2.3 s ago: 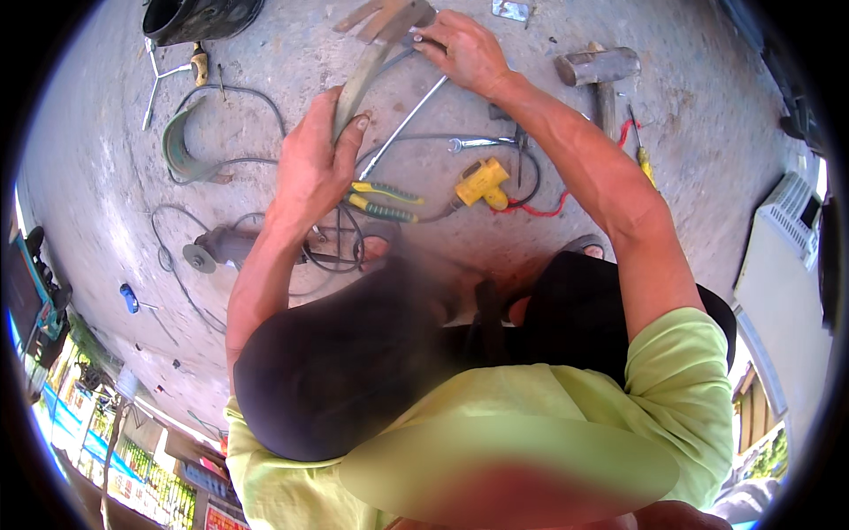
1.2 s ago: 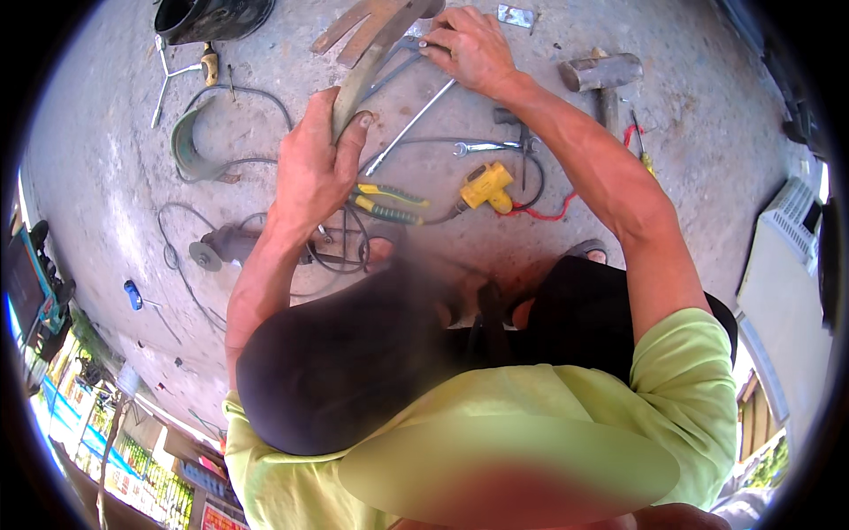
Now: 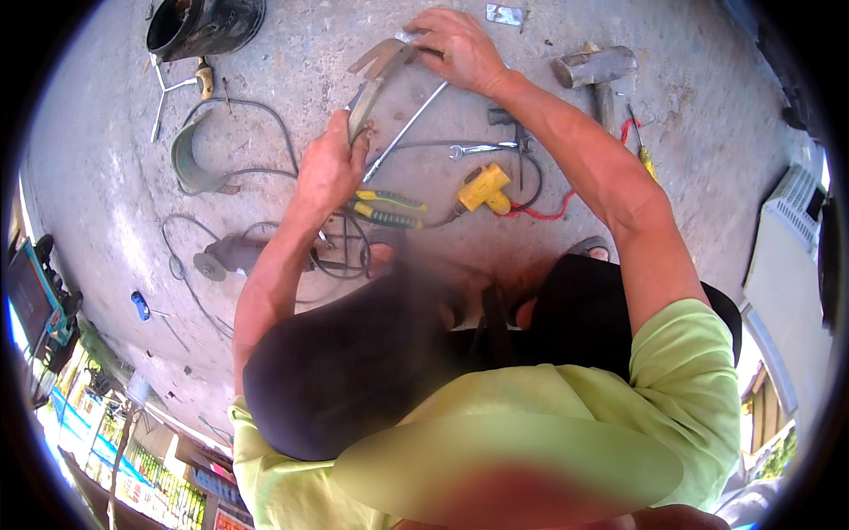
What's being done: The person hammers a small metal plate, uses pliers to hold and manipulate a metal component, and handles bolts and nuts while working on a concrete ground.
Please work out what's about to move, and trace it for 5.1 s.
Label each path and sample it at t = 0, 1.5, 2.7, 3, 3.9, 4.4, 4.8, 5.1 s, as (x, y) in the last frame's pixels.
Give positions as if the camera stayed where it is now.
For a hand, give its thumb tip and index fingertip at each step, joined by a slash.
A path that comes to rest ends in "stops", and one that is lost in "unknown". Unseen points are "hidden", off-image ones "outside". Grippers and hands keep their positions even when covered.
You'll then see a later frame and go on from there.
claw hammer with pale handle: (365, 103) (327, 109) (290, 138) stops
black forked metal bracket with small plate: (382, 74) (382, 78) (399, 90) (393, 71) (396, 86) (408, 77) (531, 86) (589, 134)
left hand: (363, 135)/(349, 126) (345, 127)/(339, 131) (378, 86)/(385, 48) (372, 79)/(367, 57) (356, 89)/(359, 80) (379, 91)/(375, 79) (371, 113)/(369, 97) (366, 124)/(360, 110)
right hand: (416, 54)/(414, 38) (420, 51)/(418, 39) (397, 61)/(389, 54) (398, 68)/(392, 93) (403, 91)/(405, 116) (398, 90)/(394, 55) (509, 65)/(504, 52) (573, 120)/(563, 103)

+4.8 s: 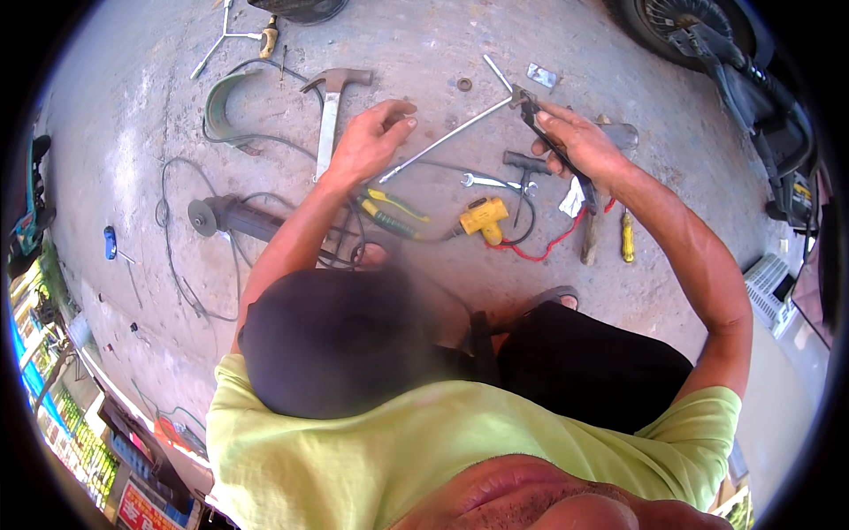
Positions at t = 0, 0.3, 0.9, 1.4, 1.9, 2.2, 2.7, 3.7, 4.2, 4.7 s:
claw hammer with pale handle: (329, 122) (329, 122) (333, 124) (326, 136) (448, 155) (456, 153) (381, 120) (416, 119) (407, 135) (363, 127)
black forked metal bracket with small plate: (549, 139) (585, 191) (542, 144) (540, 156) (534, 160) (535, 160) (534, 128) (542, 143) (559, 119) (591, 126)
left hand: (411, 123)/(410, 110) (400, 133)/(397, 119) (344, 123)/(325, 104) (340, 126)/(334, 118) (446, 162)/(461, 126) (451, 166)/(462, 130) (388, 98)/(396, 91) (429, 127)/(422, 101) (419, 143)/(415, 121) (360, 118)/(353, 103)
right hand: (539, 117)/(535, 107) (576, 175)/(570, 162) (552, 161)/(535, 139) (537, 163)/(525, 152) (529, 163)/(516, 157) (530, 166)/(517, 160) (539, 143)/(525, 130) (536, 149)/(525, 149) (563, 135)/(556, 125) (589, 145)/(582, 145)

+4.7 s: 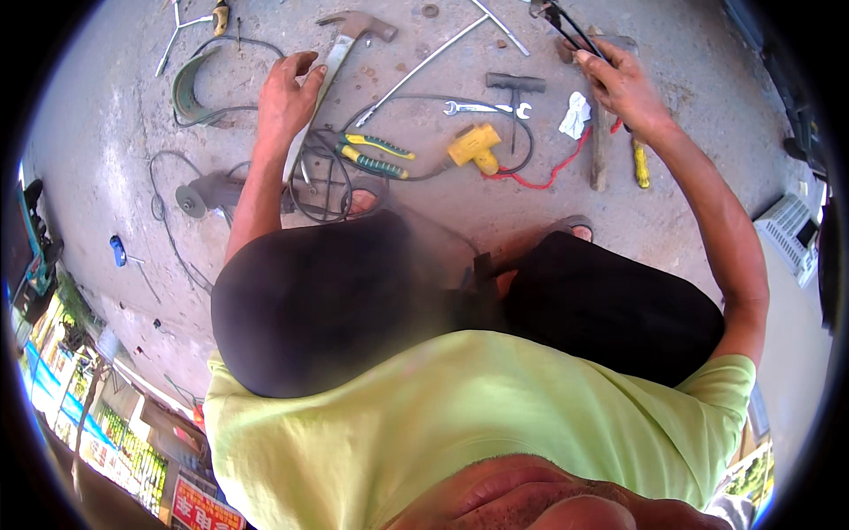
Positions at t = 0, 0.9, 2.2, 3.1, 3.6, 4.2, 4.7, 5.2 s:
black forked metal bracket with small plate: (576, 34) (544, 28) outside outside (502, 5) (504, 14) (526, 23) (544, 20)
yellow and green pliers: (361, 151) (360, 125) (388, 47) (422, 27) (415, 35) (411, 43) (422, 82) (392, 47)
left hand: (320, 68)/(312, 56) (349, 133)/(348, 113) (386, 109)/(391, 76) (431, 86)/(420, 46) (429, 87)/(417, 39) (419, 89)/(401, 38) (403, 135)/(467, 112) (407, 96)/(393, 60)
right hand: (577, 54)/(569, 57) (553, 43)/(542, 47) outside/(512, 10) outside/(502, 12) (503, 3)/(500, 12) (504, 9)/(488, 36) (518, 41)/(511, 18) outside/(507, 27)

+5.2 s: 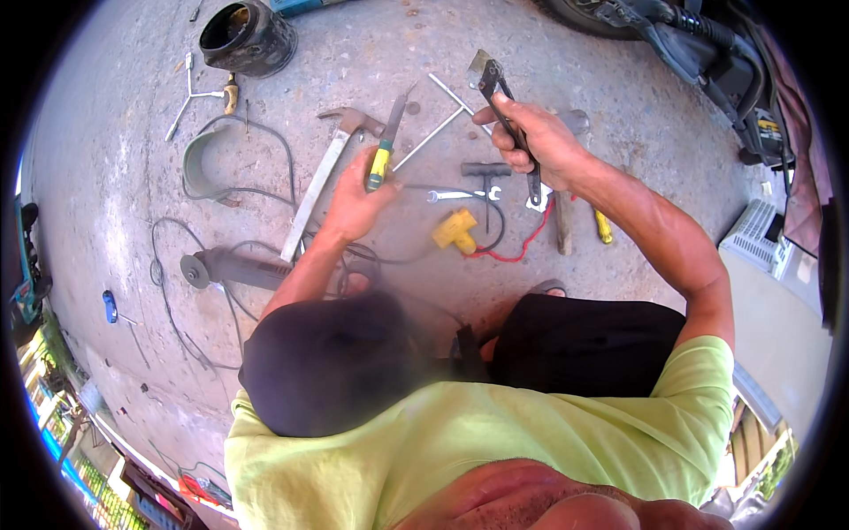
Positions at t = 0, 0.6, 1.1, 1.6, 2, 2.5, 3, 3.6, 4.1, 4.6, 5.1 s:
black forked metal bracket with small plate: (507, 114) (502, 125) (486, 116) (478, 109) (474, 115) (449, 143) (434, 150) (439, 157) (435, 153) (477, 133) (481, 134)
yellow and green pliers: (386, 146) (393, 188) (388, 227) (392, 237) stops
left hand: (397, 188)/(383, 155) (397, 219)/(395, 198) (386, 251)/(375, 218) (390, 266)/(384, 224) (383, 263)/(382, 222) (366, 174)/(362, 147) (377, 158)/(382, 134) (379, 158)/(383, 139) (379, 157)/(382, 136) (327, 160)/(327, 150) (383, 165)/(387, 152)
right hand: (497, 96)/(478, 123) (488, 109)/(459, 139) (481, 134)/(484, 108) (477, 132)/(480, 98) (473, 135)/(475, 103) (454, 163)/(448, 135) (444, 169)/(434, 139) (440, 166)/(439, 159) (441, 166)/(438, 149) (477, 121)/(464, 136) (481, 123)/(466, 140)

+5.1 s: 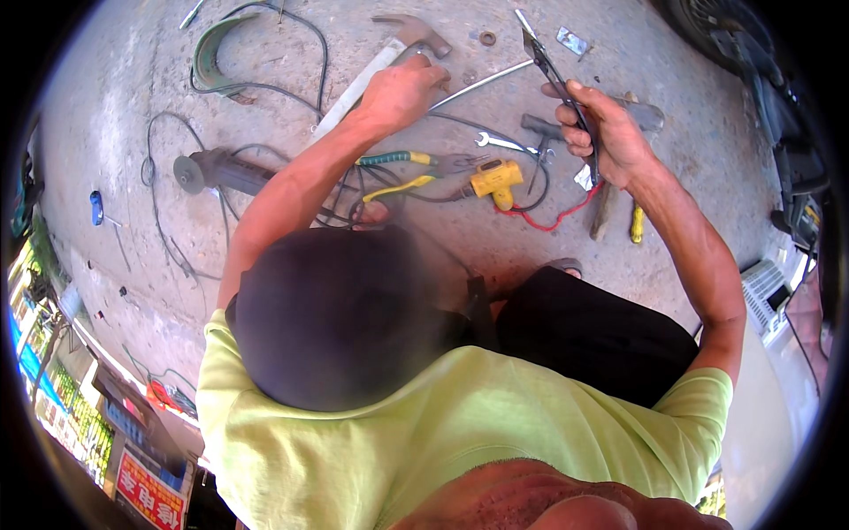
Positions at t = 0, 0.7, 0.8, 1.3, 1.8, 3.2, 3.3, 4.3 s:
black forked metal bracket with small plate: (565, 95) (560, 120) (559, 120) (544, 117) (535, 102) (518, 116) (518, 116) (519, 100)
small rusty bolt: (427, 74) (518, 81) (524, 80) (509, 83) hidden hidden hidden hidden
left hand: (434, 89)/(441, 76) (504, 87)/(506, 77) (509, 87)/(511, 76) (499, 88)/(495, 80) (476, 84)/(485, 92) (466, 101)/(467, 102) (465, 102)/(466, 100) (452, 92)/(468, 107)
right hand: (572, 84)/(545, 94) (571, 102)/(533, 122) (569, 105)/(528, 127) (556, 108)/(522, 117) (534, 123)/(527, 89) (518, 138)/(515, 98) (517, 138)/(514, 98) (519, 123)/(515, 98)

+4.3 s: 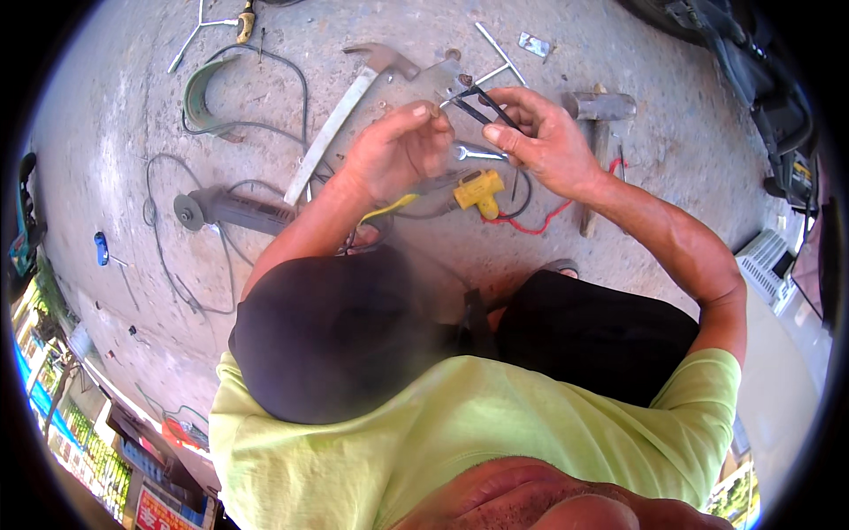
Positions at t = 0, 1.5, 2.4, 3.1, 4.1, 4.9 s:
black forked metal bracket with small plate: (483, 109) (557, 114) (591, 123) (578, 129) (465, 79) (472, 79)
left hand: (419, 110)/(435, 122) (358, 133)/(358, 121) (502, 101)/(507, 93) (448, 53)/(438, 50) (434, 76)/(434, 43) (439, 76)/(445, 46)
right hand: (484, 130)/(481, 107) (564, 100)/(542, 113) (600, 110)/(571, 120) (587, 117)/(564, 135) (466, 77)/(469, 93) (477, 80)/(485, 76)

